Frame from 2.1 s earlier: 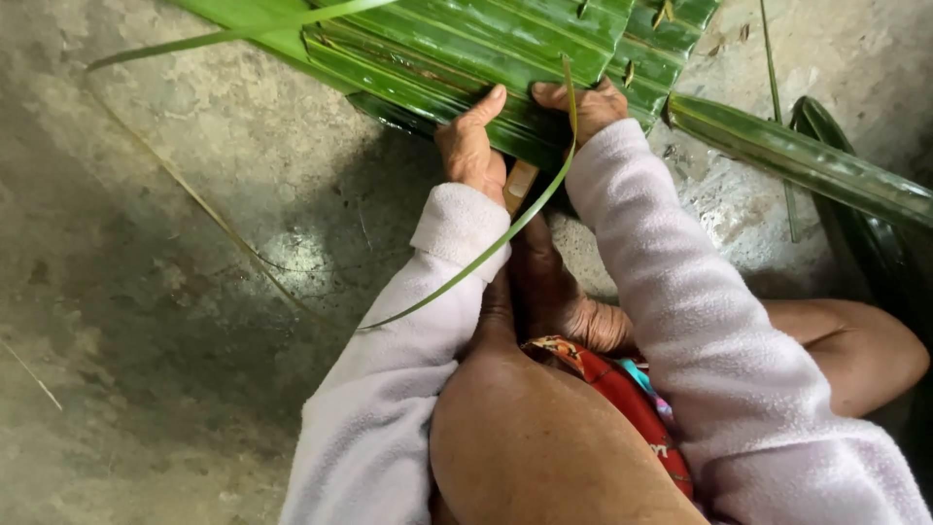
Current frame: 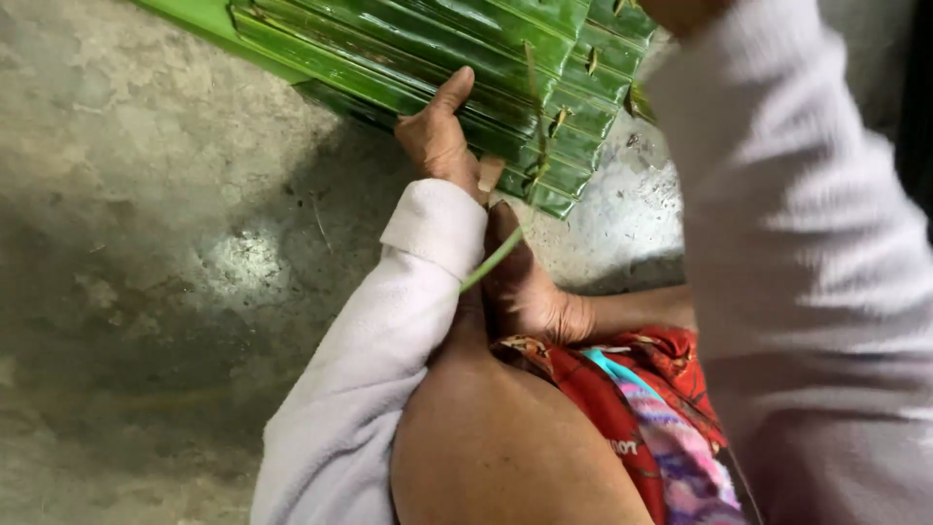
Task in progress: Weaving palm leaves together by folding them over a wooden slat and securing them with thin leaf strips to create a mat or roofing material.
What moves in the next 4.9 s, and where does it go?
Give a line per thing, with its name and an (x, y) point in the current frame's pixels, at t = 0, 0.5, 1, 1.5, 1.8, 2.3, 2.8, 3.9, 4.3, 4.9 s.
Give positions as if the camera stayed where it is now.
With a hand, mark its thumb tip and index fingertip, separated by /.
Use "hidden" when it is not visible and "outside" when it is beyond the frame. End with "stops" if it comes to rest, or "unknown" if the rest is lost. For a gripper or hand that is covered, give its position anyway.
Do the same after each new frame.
stitched palm leaf panel on a wooden slat: (423, 58) (416, 51) (419, 51) (415, 53) (418, 49) (426, 27) (421, 19) outside outside outside
thin leaf stitching strip: (496, 255) (486, 161) (533, 195) (506, 136) (501, 116) (507, 112) (497, 106) (596, 197) stops
left hand: (461, 81)/(450, 83) (456, 74)/(448, 69) (462, 74)/(457, 72) (460, 71)/(455, 72) (456, 69)/(452, 70) (460, 73)/(452, 77) (451, 75)/(443, 69) (460, 61)/(454, 45) (478, 44)/(472, 47) (503, 47)/(493, 44)
right hand: (646, 1)/(645, 1) (548, 74)/(556, 63) (540, 75)/(538, 68) (536, 76)/(524, 70) (534, 72)/(529, 77) (523, 75)/(524, 58) (513, 72)/(521, 68) (559, 66)/(576, 42) (526, 108)/(534, 82) (522, 136)/(533, 118)

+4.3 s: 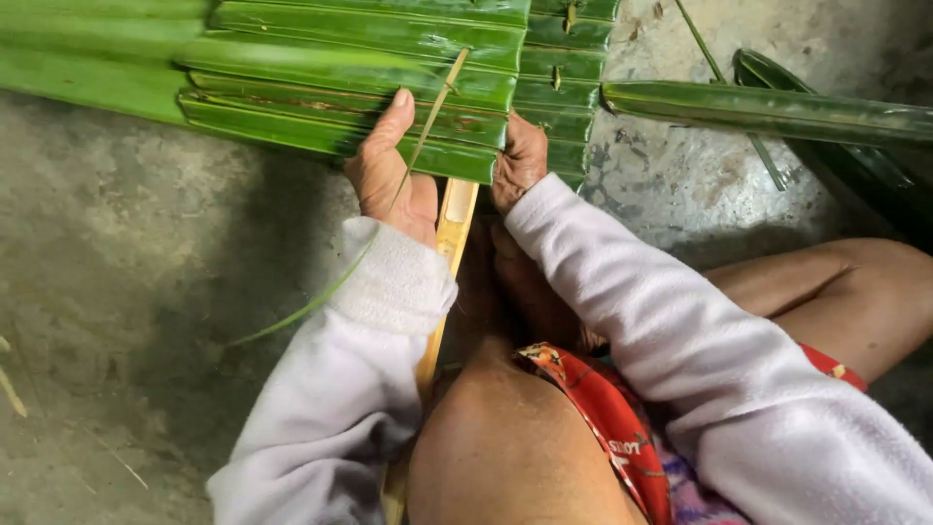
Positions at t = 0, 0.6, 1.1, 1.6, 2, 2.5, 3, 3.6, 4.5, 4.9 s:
left hand: (397, 102)/(398, 105) (402, 103)/(410, 98) (396, 107)/(411, 105) (397, 107)/(408, 104) (398, 109)/(409, 108) (414, 98)/(405, 113) (421, 105)/(405, 111) (419, 96)/(403, 109) (416, 117)/(414, 111) (416, 120)/(411, 119)
right hand: (466, 138)/(466, 115) (496, 157)/(499, 139) (492, 213)/(498, 208) (485, 159)/(469, 150) (484, 150)/(469, 137) (481, 150)/(477, 133) (468, 156)/(468, 148) (463, 170)/(468, 160) (471, 158)/(467, 158) (465, 149)/(468, 120)

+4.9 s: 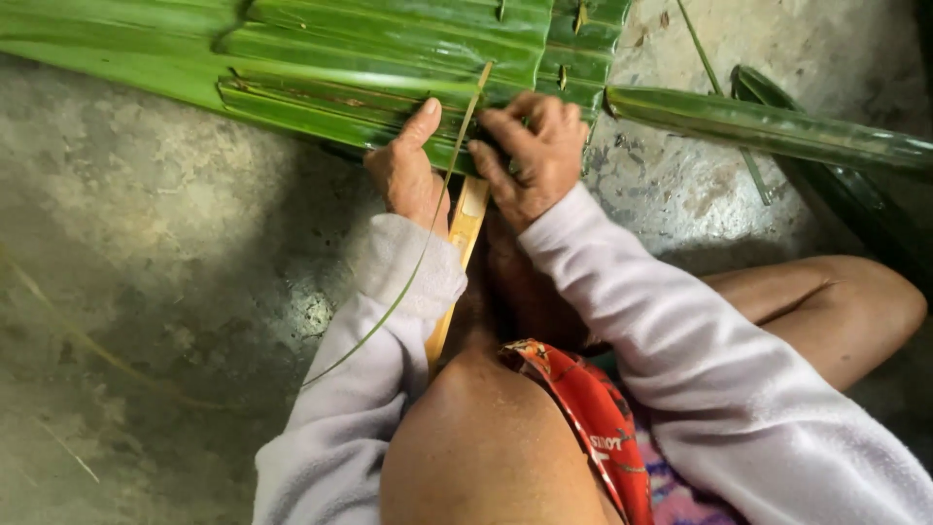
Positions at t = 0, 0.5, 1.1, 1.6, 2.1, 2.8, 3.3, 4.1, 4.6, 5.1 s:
stitched palm leaf panel on a wooden slat: (386, 66) (374, 76) (379, 87) (384, 79) (383, 83) (373, 82) (378, 78) (378, 66) (377, 69) (373, 72)
thin leaf stitching strip: (434, 219) (434, 219) (419, 186) (430, 181) (396, 425) (433, 236) (402, 170) (403, 201) (406, 188) (393, 277)
left hand: (426, 108)/(421, 107) (424, 122)/(426, 121) (422, 121)/(429, 122) (436, 117)/(420, 129) (421, 120)/(410, 124) (419, 115)/(411, 127) (426, 121)/(424, 135) (432, 129)/(439, 135) (428, 115)/(415, 125) (423, 115)/(416, 126)
right hand: (475, 141)/(481, 111) (467, 136)/(468, 128) (462, 161)/(455, 147) (452, 162)/(458, 167) (503, 271)/(503, 283) (478, 177)/(454, 159) (419, 106)/(406, 98) (421, 114)/(410, 74) (445, 187)/(436, 175) (432, 188)/(421, 173)

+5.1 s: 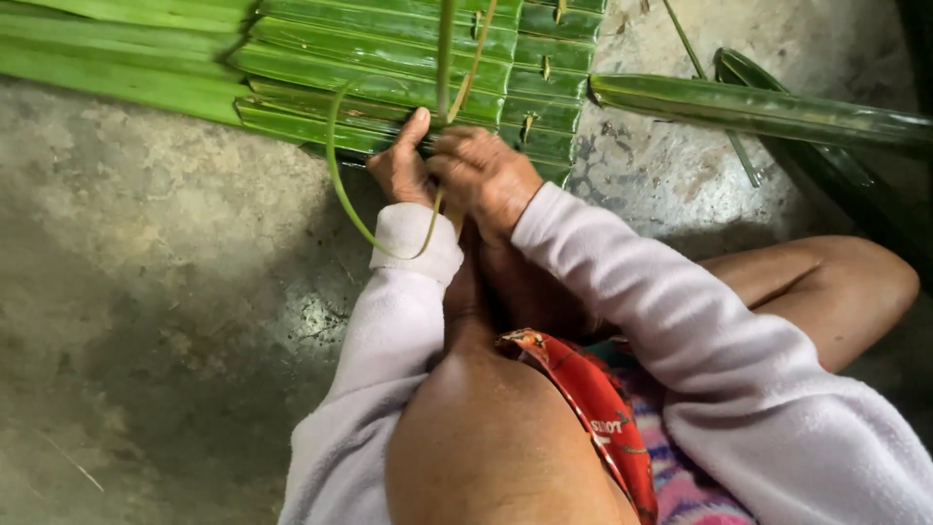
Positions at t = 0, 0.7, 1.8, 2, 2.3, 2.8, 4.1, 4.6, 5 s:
thin leaf stitching strip: (401, 255) (458, 140) (445, 224) (460, 254) (445, 300) (458, 291) (455, 291) (424, 263) (374, 184)
left hand: (422, 111)/(415, 122) (430, 111)/(412, 122) (430, 99)/(409, 110) (427, 97)/(400, 107) (425, 111)/(408, 125) (409, 112)/(405, 115) (412, 110)/(416, 122) (421, 94)/(405, 112) (427, 94)/(409, 111)
right hand: (433, 178)/(423, 164) (450, 183)/(443, 153) (439, 212)/(448, 209) (415, 302)/(423, 298) (443, 239)/(425, 201) (430, 309)/(419, 261) (441, 219)/(428, 191) (429, 251)/(421, 220) (414, 230)/(450, 248)

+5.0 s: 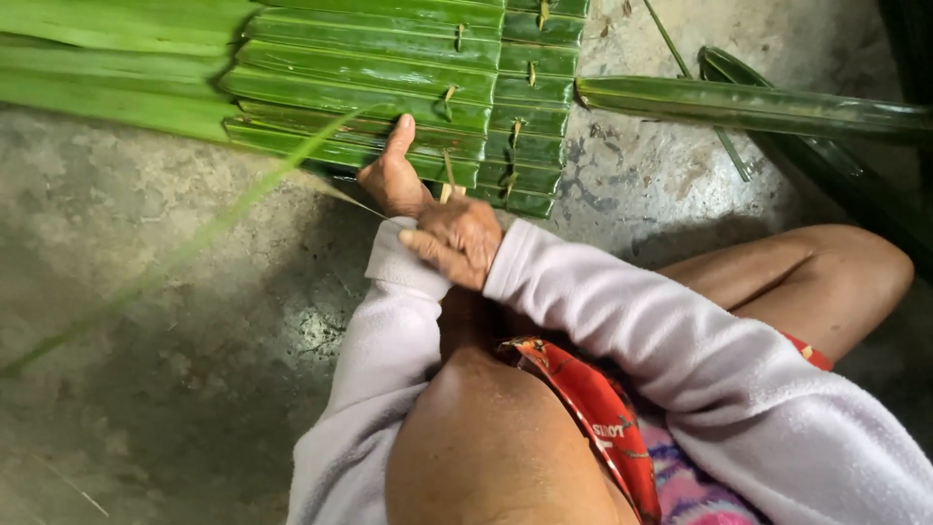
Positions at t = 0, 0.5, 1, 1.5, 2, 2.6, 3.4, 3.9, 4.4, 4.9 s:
stitched palm leaf panel on a wooden slat: (357, 80) (353, 85) (366, 62) (335, 15) (376, 16) (351, 15) (344, 38) (330, 66) (335, 59) (329, 67)
thin leaf stitching strip: (350, 200) (352, 197) (344, 205) (325, 183) (371, 276) (298, 200) (389, 281) stops
left hand: (409, 101)/(392, 119) (409, 106)/(387, 121) (408, 102)/(376, 119) (414, 105)/(376, 134) (409, 113)/(385, 131) (408, 78)/(399, 102) (413, 96)/(395, 96) (399, 91)/(393, 83) (401, 86)/(414, 88) (393, 85)/(403, 93)
right hand: (400, 240)/(438, 255) (399, 252)/(431, 281) (398, 264)/(425, 288) (379, 234)/(408, 257) (425, 255)/(427, 250) (439, 176)/(434, 175) (464, 109)/(497, 53) (475, 106)/(491, 29) (496, 107)/(510, 41) (499, 139)/(500, 80)

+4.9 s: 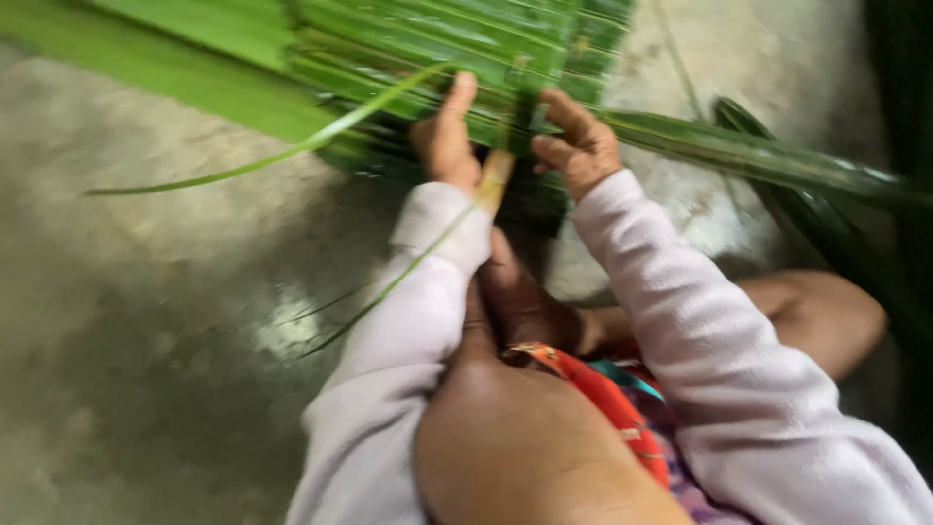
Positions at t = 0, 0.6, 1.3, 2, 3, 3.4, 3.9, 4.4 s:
stitched palm leaf panel on a wooden slat: (423, 51) (458, 32) stops
pair of long green palm leaves: (765, 157) (794, 167) (752, 163) (745, 189) (625, 178) (547, 192) (544, 191) (551, 190)
left hand: (458, 83)/(459, 94) (414, 153)/(400, 140) (472, 190)/(436, 152) (355, 236)/(333, 223) (413, 206)/(400, 189) (420, 188)/(407, 184) (419, 193)/(412, 181) (431, 180)/(423, 184)
right hand: (542, 149)/(551, 97) (727, 194)/(749, 124) (776, 182)/(785, 190) (625, 216)/(602, 191) (477, 227)/(471, 144) (557, 207)/(558, 164) (573, 200)/(559, 164) (578, 194)/(578, 160)

